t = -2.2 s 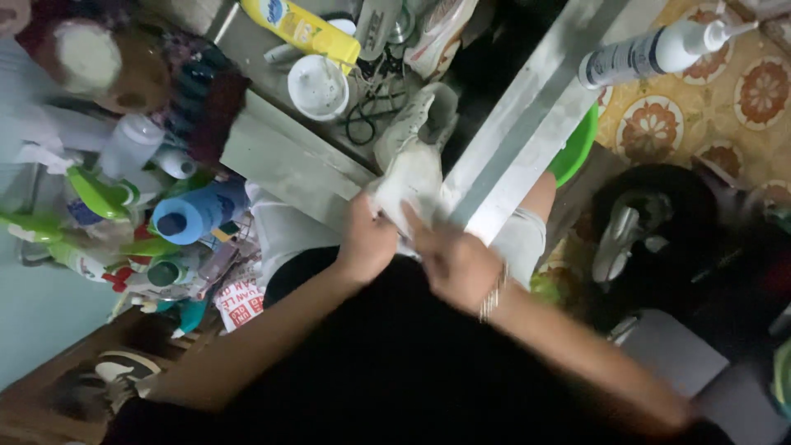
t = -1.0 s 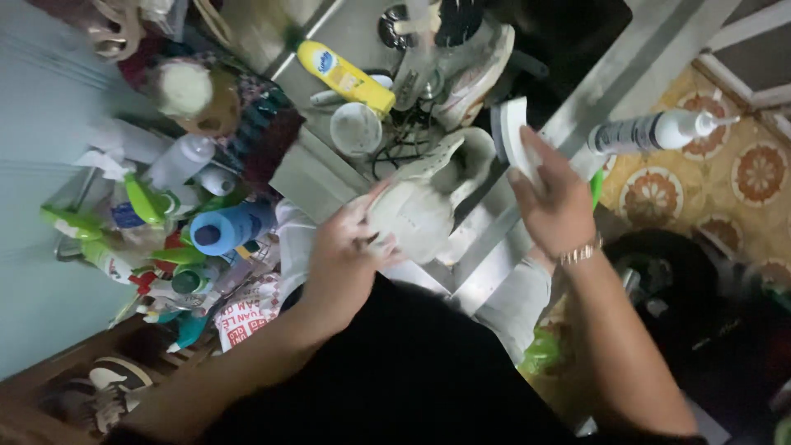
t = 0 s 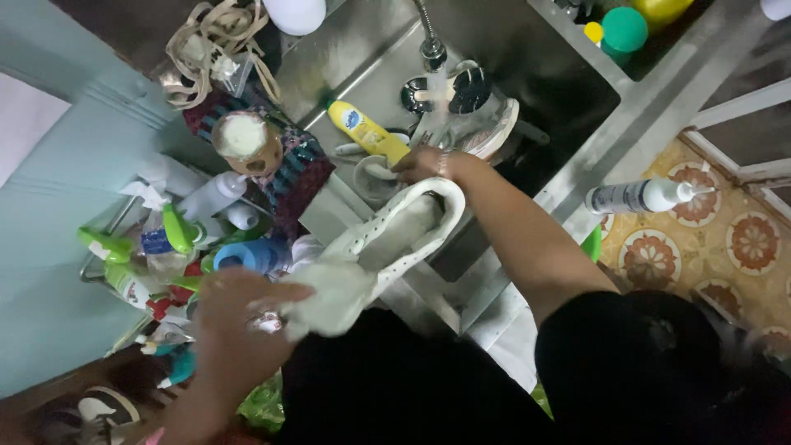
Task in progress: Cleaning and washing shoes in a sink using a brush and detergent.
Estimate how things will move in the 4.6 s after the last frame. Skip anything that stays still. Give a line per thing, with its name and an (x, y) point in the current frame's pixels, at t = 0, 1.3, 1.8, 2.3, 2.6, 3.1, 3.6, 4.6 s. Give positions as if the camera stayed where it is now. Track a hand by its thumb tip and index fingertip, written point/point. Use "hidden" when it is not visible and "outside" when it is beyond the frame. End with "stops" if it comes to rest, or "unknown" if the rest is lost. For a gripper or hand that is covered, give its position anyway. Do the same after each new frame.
white sneaker with brown sole: (377, 253) (480, 230) (468, 219) (464, 229) (463, 229) (469, 221) (460, 227) (468, 228)
white scrub brush with blue bristles: (386, 172) (529, 247) (470, 269) (512, 252) (512, 252) (476, 262) (476, 266) (500, 257)
left hand: (302, 318)/(307, 292) (470, 268)/(488, 247) (478, 267)/(482, 261) (483, 276)/(483, 262) (481, 273)/(482, 258) (472, 264)/(457, 238) (470, 278)/(469, 256) (459, 265)/(470, 244)
right hand: (404, 182)/(398, 169) (567, 230)/(567, 252) (518, 244)/(521, 254) (537, 237)/(538, 250) (538, 236)/(540, 246) (516, 237)/(520, 246) (515, 239)/(523, 254) (538, 238)/(541, 252)

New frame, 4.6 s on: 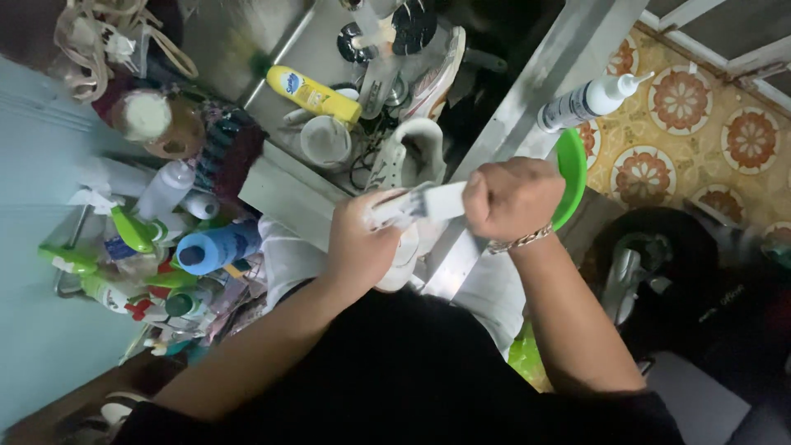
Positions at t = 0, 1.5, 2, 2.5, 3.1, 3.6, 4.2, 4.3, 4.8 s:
white sneaker with brown sole: (407, 179) (397, 211) (312, 232) (291, 256) (336, 238) (400, 192) (407, 189) (411, 179) (416, 185)
white scrub brush with blue bristles: (442, 203) (426, 222) (423, 75) (426, 81) (429, 88) (413, 210) (434, 196) (414, 211) (419, 197)
left hand: (403, 219)/(412, 195) (389, 231)/(402, 209) (240, 255)/(223, 246) (194, 277)/(164, 257) (283, 293)/(278, 252) (386, 244)/(384, 194) (397, 254)/(389, 200) (393, 256)/(384, 209) (393, 270)/(384, 215)
right hand: (476, 176)/(484, 190) (454, 191)/(464, 201) (427, 108)/(441, 80) (349, 144)/(358, 140) (453, 124)/(442, 86) (436, 237)/(428, 204) (448, 219)/(459, 222) (429, 244)/(438, 244) (434, 230)/(432, 228)

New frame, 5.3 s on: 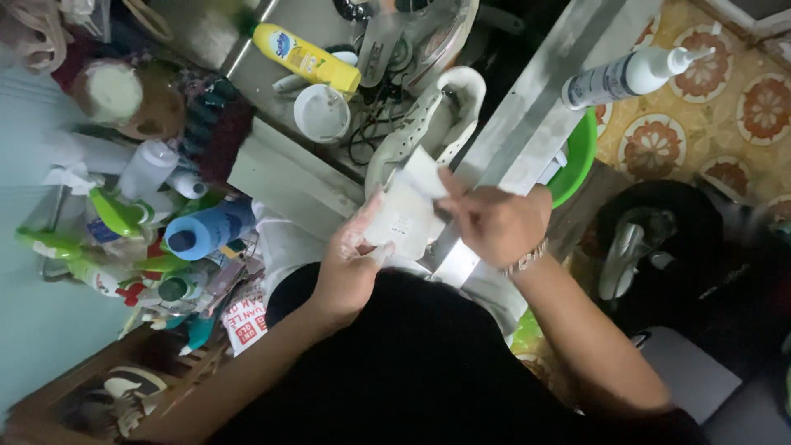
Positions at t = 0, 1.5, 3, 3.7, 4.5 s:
white sneaker with brown sole: (420, 155) (416, 157) (329, 130) (398, 72) (404, 80)
white scrub brush with blue bristles: (425, 177) (421, 211) (344, 48) hidden hidden
left hand: (392, 249)/(382, 194) (396, 235)/(385, 181) (267, 83)/(300, 23) outside outside
right hand: (443, 199)/(440, 187) (441, 242)/(438, 227) (379, 167)/(352, 128) (417, 64)/(426, 32) (424, 63)/(426, 49)

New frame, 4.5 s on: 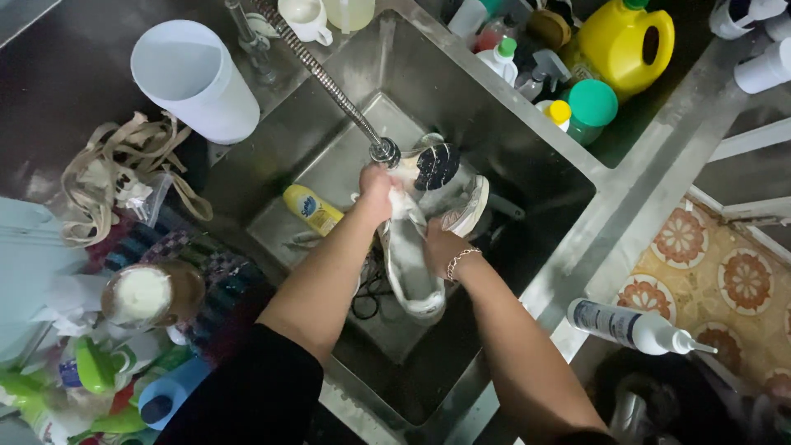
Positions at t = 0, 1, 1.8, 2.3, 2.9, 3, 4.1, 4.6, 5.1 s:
white sneaker with brown sole: (412, 253) (405, 237) (405, 240) (406, 241) (406, 242) (406, 241) (409, 236) (409, 236) (402, 194)
left hand: (384, 169)/(394, 165) (387, 157)/(405, 156) (393, 171)/(395, 160) (383, 164)/(383, 167) (385, 171)/(385, 164) (380, 158)/(385, 156) (385, 155)/(411, 142) (383, 161)/(396, 163) (398, 241)/(401, 234)
right hand: (432, 249)/(434, 234) (427, 235)/(436, 213) (419, 231)/(425, 227) (423, 235)/(425, 226) (423, 239)/(423, 224) (422, 237)/(423, 222) (427, 240)/(428, 229) (427, 234)/(428, 225) (424, 213)/(424, 208)

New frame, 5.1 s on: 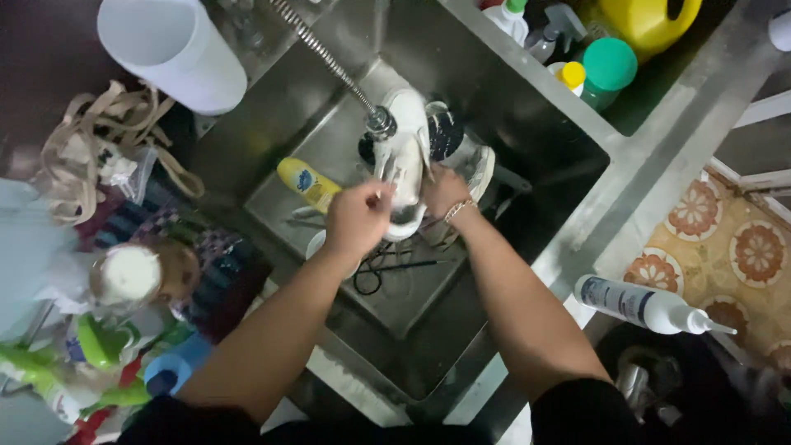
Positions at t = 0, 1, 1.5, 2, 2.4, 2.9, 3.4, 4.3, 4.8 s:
white sneaker with brown sole: (403, 161) (402, 168) (405, 178) (407, 181) (420, 152) (481, 116) (557, 109) (441, 173) (436, 177)
flexible chrome faucet sprayer: (381, 122) (381, 122) (381, 122) (381, 122) (381, 122) (393, 130) (411, 134) (421, 134) (426, 134)
left hand: (399, 210)/(403, 203) (402, 166)/(388, 144) (405, 156)/(393, 159) (395, 169)/(393, 166) (388, 174)/(394, 141) (393, 148)/(383, 116) (404, 151)/(402, 121) (417, 157)/(413, 122) (418, 154)/(413, 122)
right hand: (426, 180)/(427, 176) (412, 170)/(417, 152) (399, 186)/(397, 186) (409, 188)/(411, 178) (425, 159)/(443, 143) (484, 133)/(524, 106) (525, 130)/(581, 121) (448, 189)/(440, 184) (447, 186)/(436, 188)

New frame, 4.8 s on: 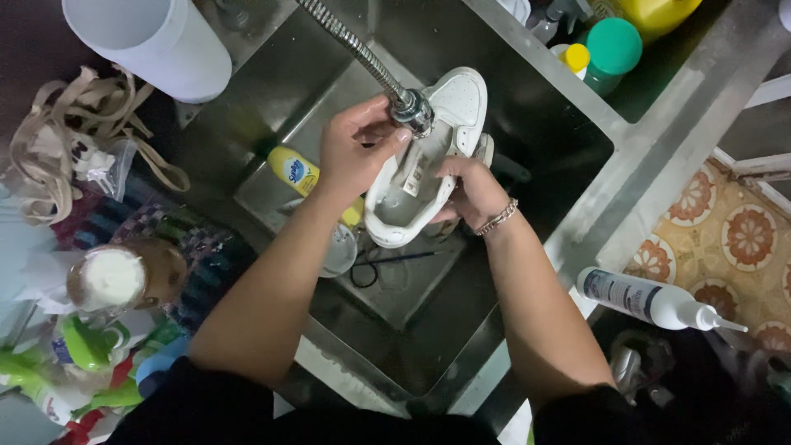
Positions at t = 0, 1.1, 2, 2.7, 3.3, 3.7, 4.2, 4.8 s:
white sneaker with brown sole: (426, 158) (420, 163) (423, 151) (429, 125) (464, 116) (374, 191) (380, 359) (596, 429)
flexible chrome faucet sprayer: (412, 110) (405, 109) (407, 108) (360, 119) stops
left hand: (406, 134)/(400, 100) (401, 133)/(396, 97) (403, 132)/(402, 96) (393, 146)/(383, 112) (385, 171)/(396, 155) (394, 200)/(400, 191) (369, 276)/(379, 243) (505, 400)/(477, 314)
right hand: (438, 168)/(426, 170) (436, 163)/(419, 161) (434, 159)/(425, 157) (421, 143)/(423, 133) (450, 150)/(488, 130) (400, 243)/(426, 207) (433, 430)/(417, 337) outside/(593, 431)

